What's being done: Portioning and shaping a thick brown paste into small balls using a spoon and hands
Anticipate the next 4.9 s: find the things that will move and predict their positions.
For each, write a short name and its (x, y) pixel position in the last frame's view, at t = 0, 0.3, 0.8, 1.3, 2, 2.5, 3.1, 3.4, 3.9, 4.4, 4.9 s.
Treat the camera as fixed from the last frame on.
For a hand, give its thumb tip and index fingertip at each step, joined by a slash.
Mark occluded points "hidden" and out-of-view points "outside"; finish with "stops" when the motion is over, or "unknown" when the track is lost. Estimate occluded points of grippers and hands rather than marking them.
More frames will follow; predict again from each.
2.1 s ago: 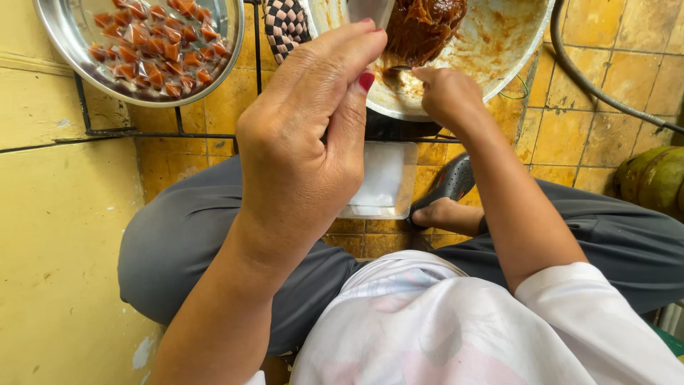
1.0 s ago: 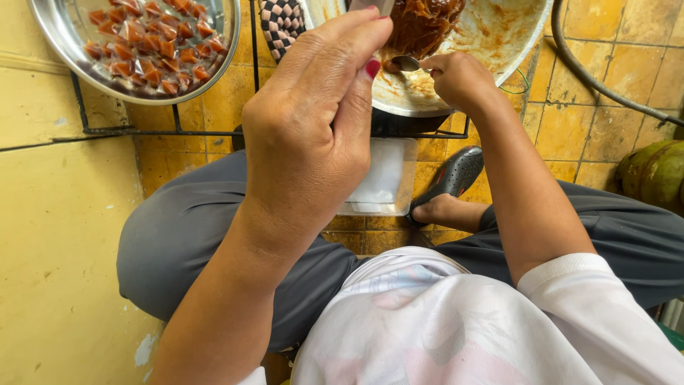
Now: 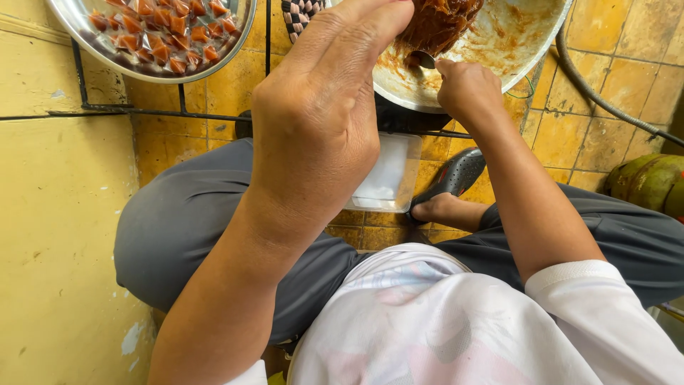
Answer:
small metal spoon: (425, 60) (418, 66) (417, 57) (420, 68) (550, 52) (528, 78) (508, 77) (523, 62) (505, 53) (499, 79) (499, 79)
clear plastic wrapper with paste portion: hidden hidden hidden outside (522, 36) (532, 42) (509, 47) (503, 48) (465, 27) (474, 71) (502, 115)
left hand: (357, 43)/(405, 6) (361, 45)/(419, 7) (352, 57)/(409, 14) (353, 69)/(426, 8) (483, 75)/outside (522, 78)/outside (494, 78)/outside (480, 74)/outside (433, 38)/outside (452, 85)/(450, 51) (483, 103)/(485, 93)
right hand: (466, 88)/(438, 59) (448, 81)/(428, 70) (445, 80)/(430, 63) (451, 80)/(428, 92) (555, 112)/(571, 66) (525, 116)/(545, 81) (504, 110)/(521, 84) (531, 99)/(548, 72) (516, 80)/(509, 70) (519, 107)/(505, 83) (520, 137)/(520, 109)

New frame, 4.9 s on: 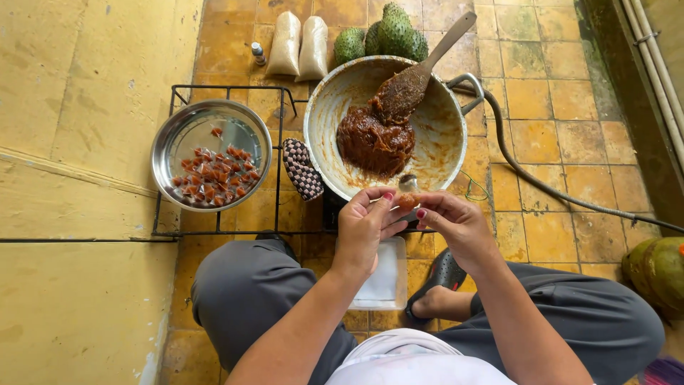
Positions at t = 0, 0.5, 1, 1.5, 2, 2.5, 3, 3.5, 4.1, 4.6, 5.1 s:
clear plastic wrapper with paste portion: (405, 201) (411, 212) (414, 209) (432, 230) (428, 232) (428, 227) (421, 213) (418, 225) (408, 204) stops
left hand: (390, 195)/(392, 190) (397, 213)/(403, 191) (418, 219)/(418, 197) (423, 233)/(430, 224) (423, 237)/(428, 217) (429, 235)/(431, 217) (408, 216)/(421, 205) (413, 215)/(417, 213) (397, 201)/(400, 194) (400, 202)/(404, 195) (402, 202)/(407, 196)
right hand: (420, 212)/(415, 196) (438, 214)/(416, 193) (428, 231)/(432, 218) (444, 215)/(443, 220) (437, 230)/(420, 203) (452, 220)/(406, 190) (431, 220)/(433, 214) (432, 215)/(426, 222) (420, 212)/(418, 195) (418, 204)/(417, 192) (427, 205)/(421, 194)

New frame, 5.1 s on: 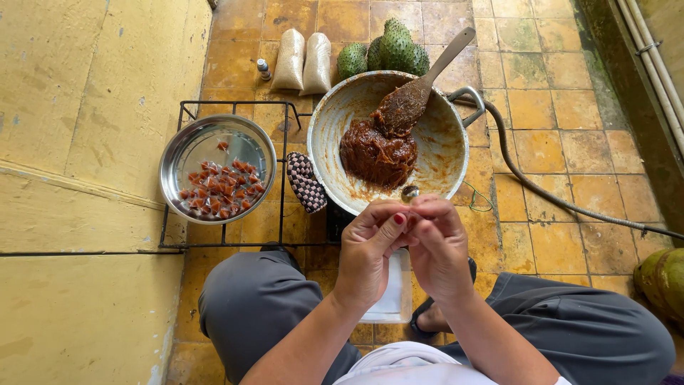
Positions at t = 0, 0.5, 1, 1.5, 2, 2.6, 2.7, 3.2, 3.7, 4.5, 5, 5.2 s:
clear plastic wrapper with paste portion: (410, 218) (412, 216) (407, 215) (399, 210) (399, 221) (401, 222) (401, 221) (404, 212) (414, 217) (415, 219) (407, 214) (401, 220)
left hand: (401, 215)/(406, 209) (404, 220)/(403, 208) (389, 209)/(400, 202) (395, 213)/(385, 188) (390, 219)/(390, 221) (391, 221)/(391, 222) (393, 221)/(391, 213) (389, 215)/(391, 210) (408, 224)/(410, 213) (413, 233)/(412, 224) (402, 227)/(403, 220) (393, 220)/(388, 203)
right hand: (425, 218)/(419, 208) (422, 216)/(420, 213) (423, 212)/(414, 207) (409, 208)/(407, 202) (412, 218)/(408, 220) (414, 217)/(410, 221) (416, 215)/(411, 218) (434, 213)/(416, 204) (420, 227)/(420, 219) (422, 232)/(423, 225) (426, 227)/(420, 216) (420, 225)/(410, 217)

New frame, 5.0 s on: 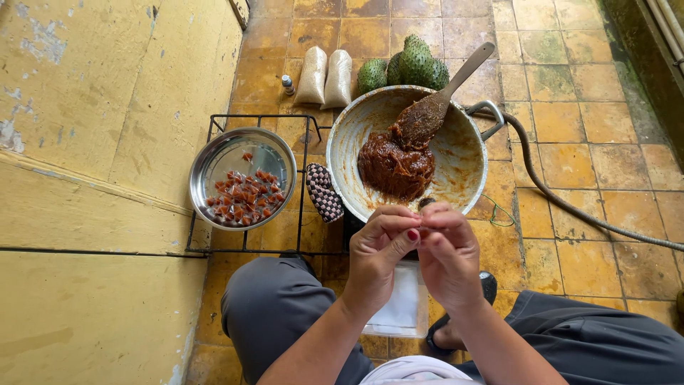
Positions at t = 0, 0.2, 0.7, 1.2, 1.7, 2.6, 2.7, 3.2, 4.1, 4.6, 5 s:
small metal spoon: (426, 202) (426, 202) (426, 202) (426, 202) (426, 202) (426, 202) (426, 202) (426, 202) (436, 211) (418, 192) (383, 175)
clear plastic wrapper with paste portion: hidden hidden hidden hidden hidden hidden hidden (392, 290) hidden hidden (271, 181)
left hand: (414, 234)/(416, 228) (406, 228)/(402, 211) (420, 239)/(419, 229) (407, 217)/(410, 211) (253, 209)/(254, 203) (264, 187)/(264, 181) (275, 182)/(277, 174) (340, 194)/(346, 185) (342, 205)/(344, 199) (263, 189)/(249, 181) (271, 189)/(259, 182)
right hand: (439, 235)/(433, 225) (432, 233)/(423, 225) (433, 237)/(430, 233) (434, 225)/(434, 208) (424, 245)/(422, 234) (410, 308)/(390, 297) (402, 305)/(390, 298) (390, 286)/(388, 289) (451, 232)/(454, 218) (447, 201)/(432, 195) (403, 195)/(389, 178)

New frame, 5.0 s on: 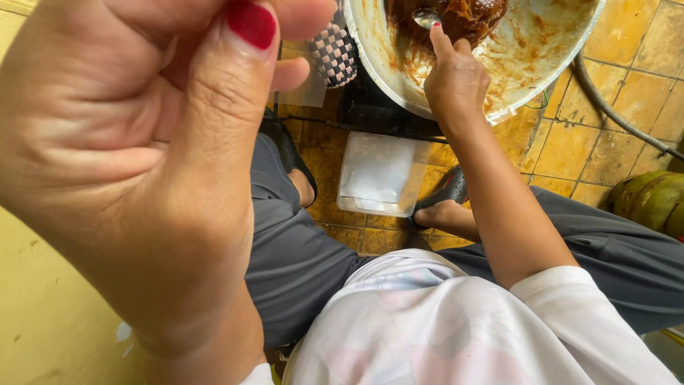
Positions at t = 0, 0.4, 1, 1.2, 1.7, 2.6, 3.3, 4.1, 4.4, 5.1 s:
small metal spoon: (429, 20) (427, 36) (413, 50) (426, 63) (426, 63) (429, 70) (439, 51) (399, 54) (415, 52) (412, 54)
clear plastic wrapper with paste portion: (302, 88) (309, 87) (312, 84) (318, 85) (315, 86) (320, 89) (358, 84) (316, 78) (309, 72) (356, 53)
left hand: (298, 109)/(266, 88) (288, 81)/(264, 60) (294, 54)/(282, 30) (297, 38)/(287, 17) (297, 23)/(295, 3) (298, 26)/(308, 7) (341, 32)/(363, 9) (271, 37)/outside (271, 43)/(338, 3) (316, 30)/(366, 16)
right hand: (451, 65)/(437, 28) (456, 75)/(439, 39) (446, 72)/(426, 52) (454, 78)/(436, 61) (458, 83)/(437, 67) (457, 86)/(438, 75) (468, 86)/(449, 58) (432, 79)/(416, 59) (440, 79)/(427, 59) (451, 84)/(426, 58)

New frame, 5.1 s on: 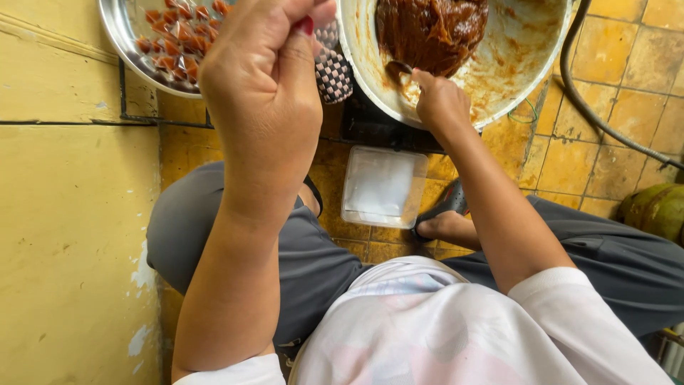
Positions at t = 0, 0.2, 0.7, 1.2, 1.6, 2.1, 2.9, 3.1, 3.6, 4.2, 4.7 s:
small metal spoon: (401, 70) (404, 74) (501, 34) (480, 79) (465, 95) (468, 102) (537, 74) (586, 25) (464, 96) hidden hidden
clear plastic wrapper with paste portion: (328, 37) (325, 38) (415, 29) (461, 70) (454, 71) (455, 81) (460, 79) (457, 69) (452, 62) (461, 87) (470, 108)
left hand: (298, 21)/(332, 9) (306, 19)/(327, 21) (388, 74)/(406, 15) (447, 98)/(453, 44) (452, 103)/(428, 33) (443, 112)/(423, 34) (439, 101)/(423, 31) (432, 87)/(428, 28) (423, 74)/(425, 38) (434, 87)/(440, 64) (450, 90)/(451, 88)
right hand: (437, 94)/(415, 73) (436, 97)/(416, 79) (505, 89)/(493, 49) (493, 139)/(499, 107) (478, 133)/(482, 107) (473, 132)/(480, 112) (542, 118)/(559, 89) (583, 88)/(591, 74) (472, 111)/(475, 105) (473, 112)/(481, 71) (482, 129)/(491, 93)

